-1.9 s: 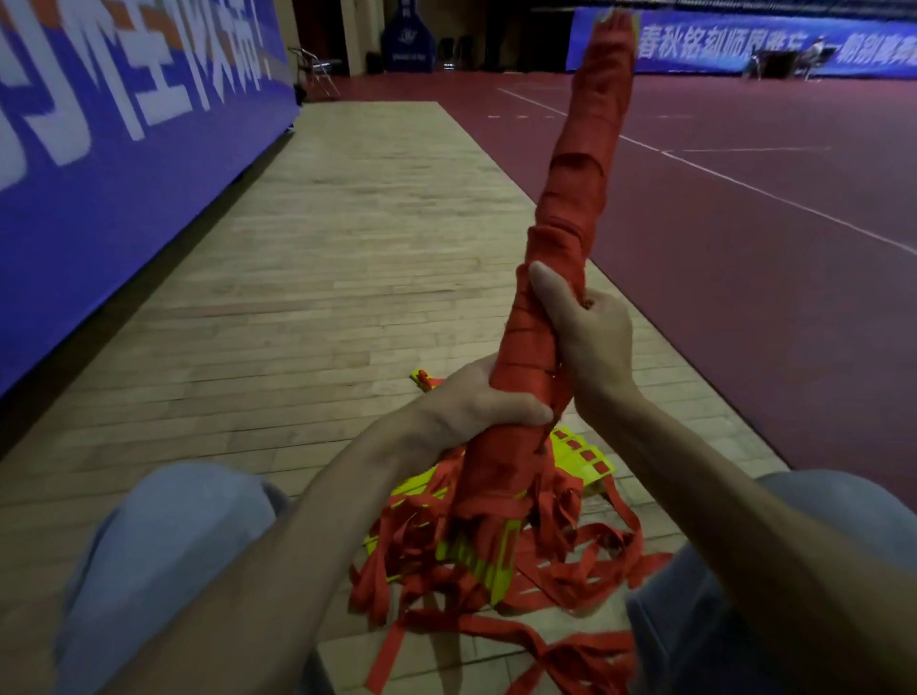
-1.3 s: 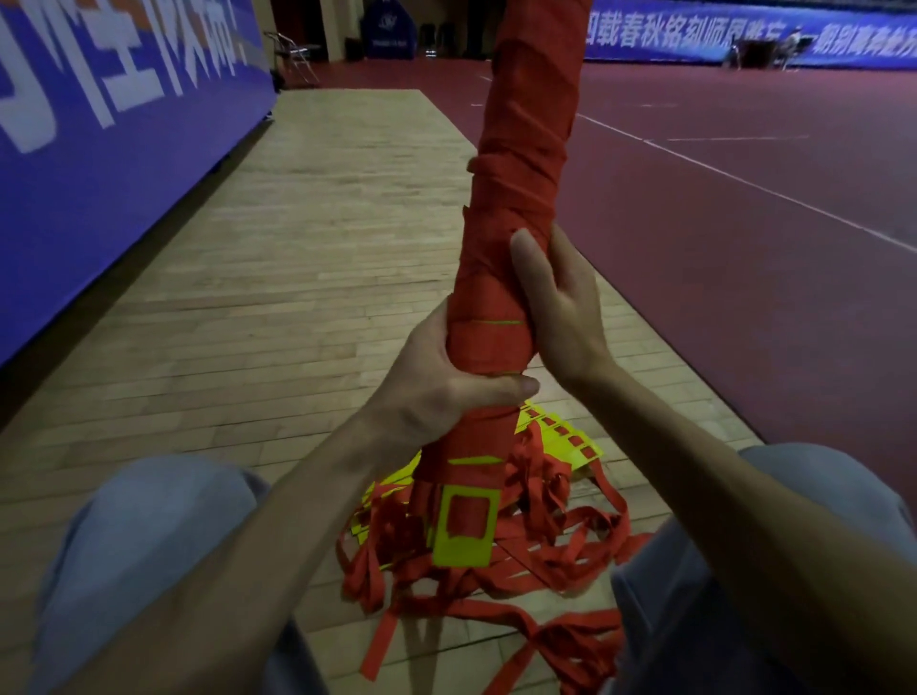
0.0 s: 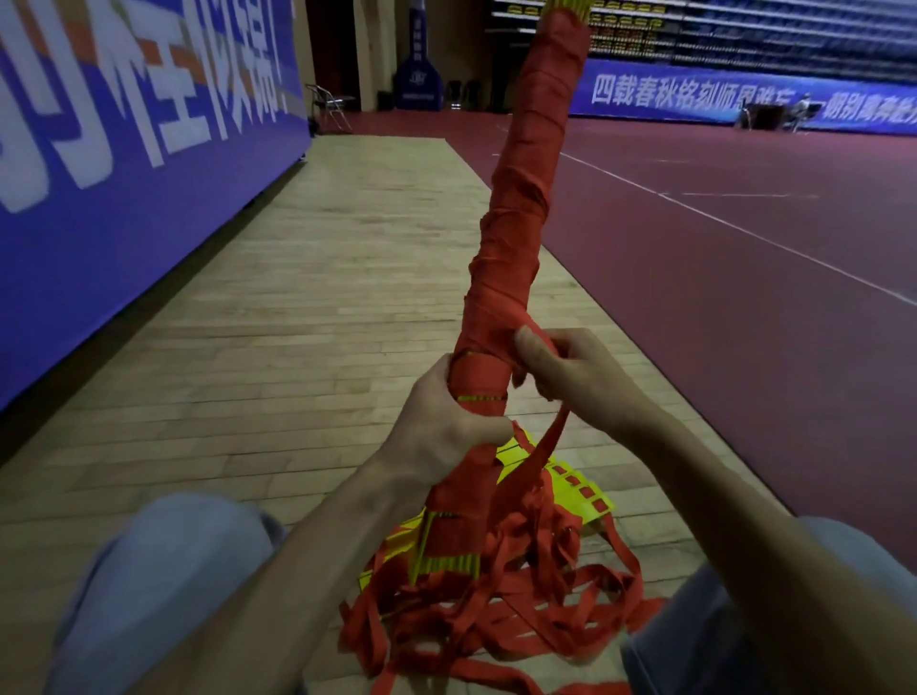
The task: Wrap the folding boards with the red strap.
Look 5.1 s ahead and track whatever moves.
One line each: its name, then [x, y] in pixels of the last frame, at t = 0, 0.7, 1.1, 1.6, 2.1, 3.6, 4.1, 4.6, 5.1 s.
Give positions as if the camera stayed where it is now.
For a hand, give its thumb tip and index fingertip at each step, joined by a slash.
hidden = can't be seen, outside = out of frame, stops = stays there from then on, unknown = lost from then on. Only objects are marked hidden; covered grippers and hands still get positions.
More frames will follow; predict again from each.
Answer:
bundle of yellow folding boards wrapped in red strap: [502, 294] [541, 348] [513, 328] [524, 335] [384, 380] [390, 361] [424, 325] [382, 325] [435, 317]
left hand: [512, 437]/[502, 381] [551, 437]/[542, 420] [540, 461]/[524, 418] [494, 339]/[497, 375] [401, 305]/[400, 318] [395, 332]/[432, 274] [484, 338]/[431, 314] [423, 320]/[433, 309] [451, 296]/[440, 289]
right hand: [509, 324]/[518, 383] [504, 343]/[509, 367] [515, 319]/[521, 369] [488, 363]/[519, 384] [423, 395]/[436, 423] [411, 515]/[437, 508] [398, 509]/[483, 482] [399, 469]/[448, 461] [414, 449]/[465, 432]

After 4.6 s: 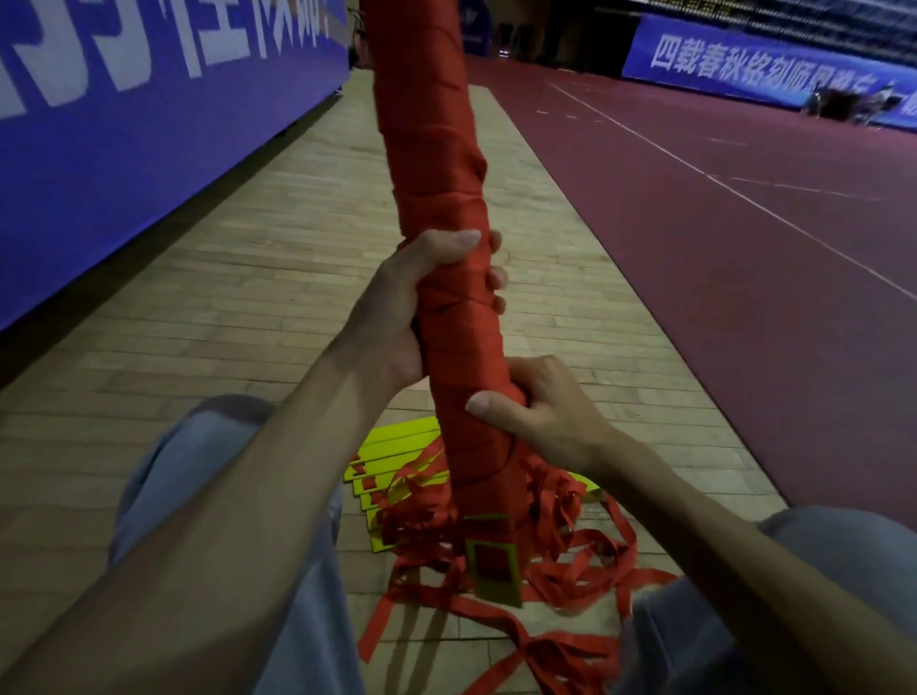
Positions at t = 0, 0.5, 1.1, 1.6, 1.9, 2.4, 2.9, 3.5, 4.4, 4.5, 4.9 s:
bundle of yellow folding boards wrapped in red strap: [450, 258] [500, 258] [413, 275] [444, 238] [425, 265] [433, 248] [400, 277] [464, 271] [452, 274] [456, 274] [415, 279]
left hand: [497, 255]/[503, 248] [520, 238]/[504, 232] [425, 243]/[441, 221] [483, 247]/[462, 237] [463, 237]/[451, 241] [476, 222]/[469, 222] [425, 224]/[429, 260] [483, 237]/[440, 265] [474, 256]/[481, 247] [487, 265]/[477, 259] [460, 273]/[438, 267]
right hand: [454, 401]/[489, 405] [467, 385]/[512, 378] [473, 359]/[450, 395] [470, 399]/[517, 385] [482, 378]/[514, 372] [480, 422]/[485, 407] [456, 411]/[440, 382] [447, 444]/[479, 417] [460, 399]/[479, 423] [455, 407]/[505, 422] [455, 413]/[485, 390]

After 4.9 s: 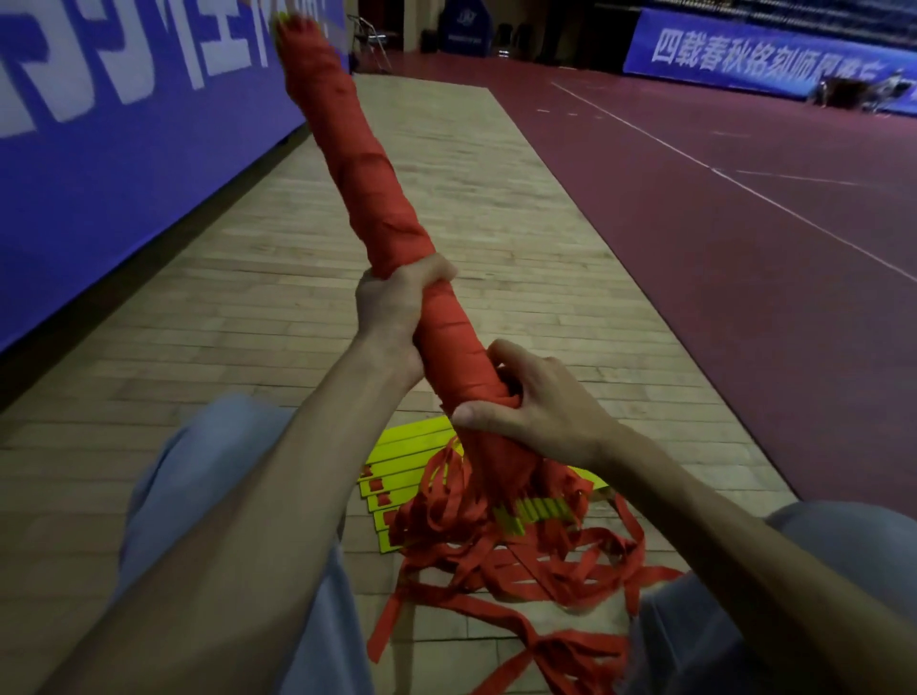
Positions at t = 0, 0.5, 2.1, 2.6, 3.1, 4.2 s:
bundle of yellow folding boards wrapped in red strap: [411, 279] [422, 243] [446, 273] [522, 417] [519, 397] [533, 468]
left hand: [456, 273]/[435, 267] [455, 235]/[463, 230] [461, 240]/[472, 269] [493, 436]/[543, 338] [532, 441]/[543, 395] [586, 415]/[538, 362]
right hand: [452, 411]/[483, 389] [471, 424]/[469, 392] [533, 367]/[506, 363] [543, 427]/[549, 444] [609, 273]/[595, 352] [555, 329]/[571, 362]

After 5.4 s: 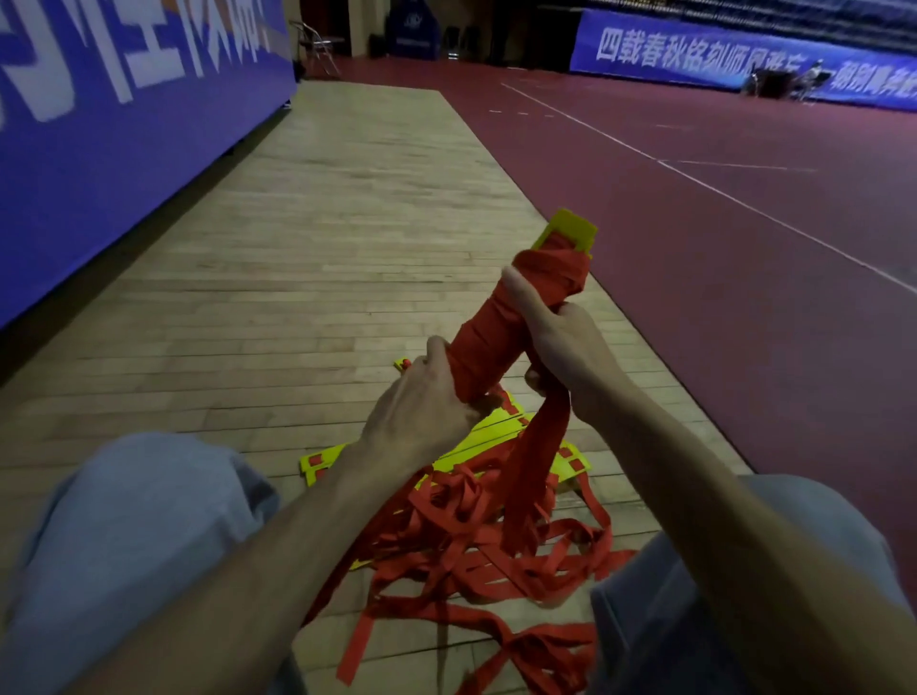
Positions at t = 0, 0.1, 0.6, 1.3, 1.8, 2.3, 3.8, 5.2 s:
bundle of yellow folding boards wrapped in red strap: [437, 416] [453, 419] [525, 380] [449, 417] [509, 406] [456, 426] [457, 455] [509, 392]
left hand: [504, 395]/[452, 357] [513, 401]/[468, 355] [557, 435]/[555, 397] [488, 398]/[460, 373] [552, 435]/[542, 371] [500, 434]/[492, 393] [509, 433]/[477, 375] [539, 379]/[512, 356]
right hand: [508, 263]/[525, 330] [535, 258]/[542, 325] [639, 192]/[564, 219] [566, 241]/[512, 304] [604, 221]/[558, 273] [550, 248]/[529, 324] [500, 305]/[497, 342] [564, 247]/[541, 277]

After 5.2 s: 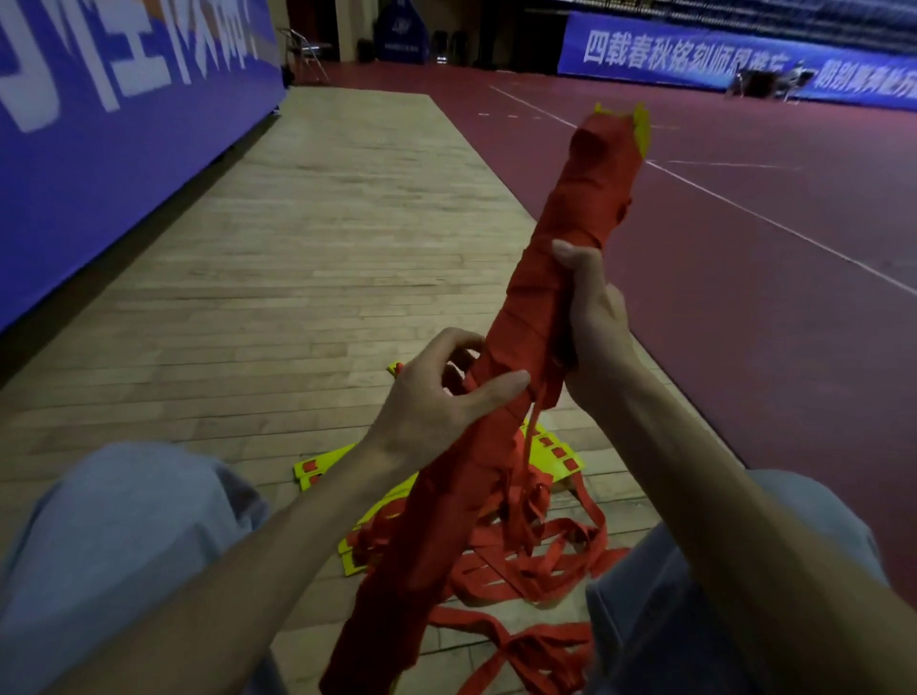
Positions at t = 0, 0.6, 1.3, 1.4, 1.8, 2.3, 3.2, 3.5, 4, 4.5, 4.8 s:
bundle of yellow folding boards wrapped in red strap: [499, 387] [444, 418] [490, 378] [498, 375] [437, 410] [505, 395] [458, 412] [476, 373] [444, 374] [458, 414] [474, 380]
left hand: [527, 373]/[501, 352] [497, 404]/[454, 391] [517, 417]/[504, 358] [512, 434]/[517, 390] [468, 417]/[455, 401] [521, 386]/[511, 373] [506, 416]/[449, 385] [493, 362]/[490, 362] [484, 389]/[468, 371] [489, 383]/[463, 369] [498, 363]/[506, 388]
right hand: [548, 245]/[528, 275] [510, 278]/[499, 347] [551, 244]/[516, 269] [548, 244]/[514, 268] [500, 278]/[487, 340] [541, 242]/[512, 276] [479, 282]/[483, 336] [532, 242]/[501, 282] [513, 250]/[491, 309] [501, 293]/[492, 337] [525, 240]/[476, 273]

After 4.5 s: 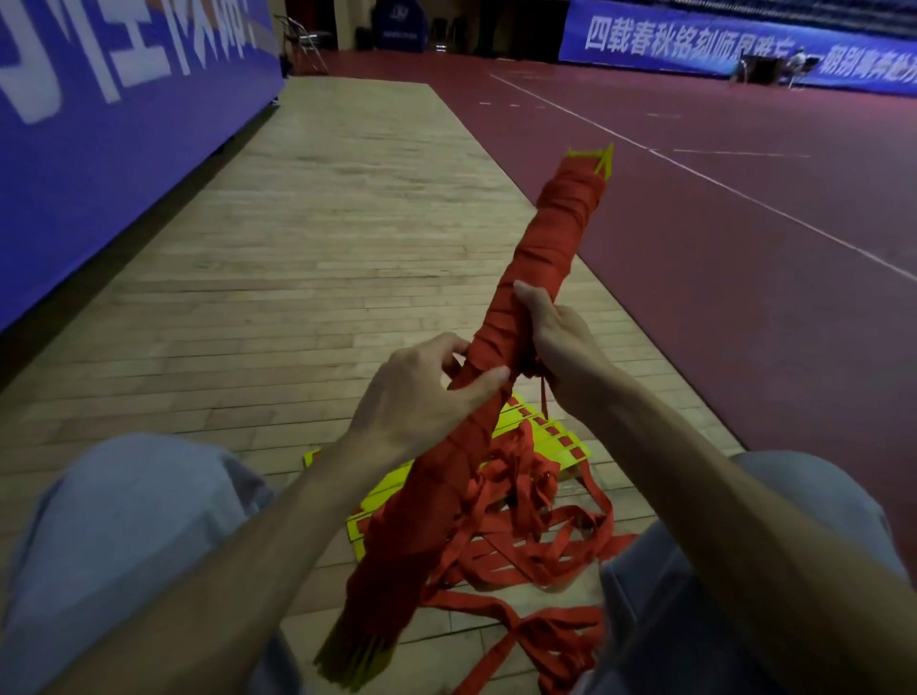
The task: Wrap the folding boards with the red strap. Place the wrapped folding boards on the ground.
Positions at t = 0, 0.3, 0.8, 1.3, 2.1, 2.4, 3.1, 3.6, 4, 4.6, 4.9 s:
bundle of yellow folding boards wrapped in red strap: [473, 401] [490, 367] [472, 396] [468, 401] [530, 398] [585, 404] [644, 416] [657, 479] stops
fanned yellow folding boards with tangled red strap: [480, 459] [480, 459] [480, 459] [480, 459] [480, 459] [480, 459] [480, 459] [480, 459] [469, 453] [454, 460] [457, 389]
left hand: [506, 369]/[479, 357] [518, 348]/[523, 374] [521, 391]/[470, 363] [508, 378]/[494, 382] [545, 384]/[533, 348] [592, 396]/[576, 365] [618, 447]/[633, 442] [565, 441]/[578, 438] [472, 383]/[470, 377] [464, 412]/[451, 407] [454, 337]/[447, 333]
right hand: [515, 281]/[507, 325] [542, 227]/[492, 260] [497, 292]/[497, 324] [505, 295]/[495, 332] [551, 313]/[556, 332] [582, 328]/[576, 341] [644, 424]/[640, 413] [601, 436]/[603, 426] [561, 441]/[570, 446] [532, 430]/[550, 431] [533, 348]/[548, 336]

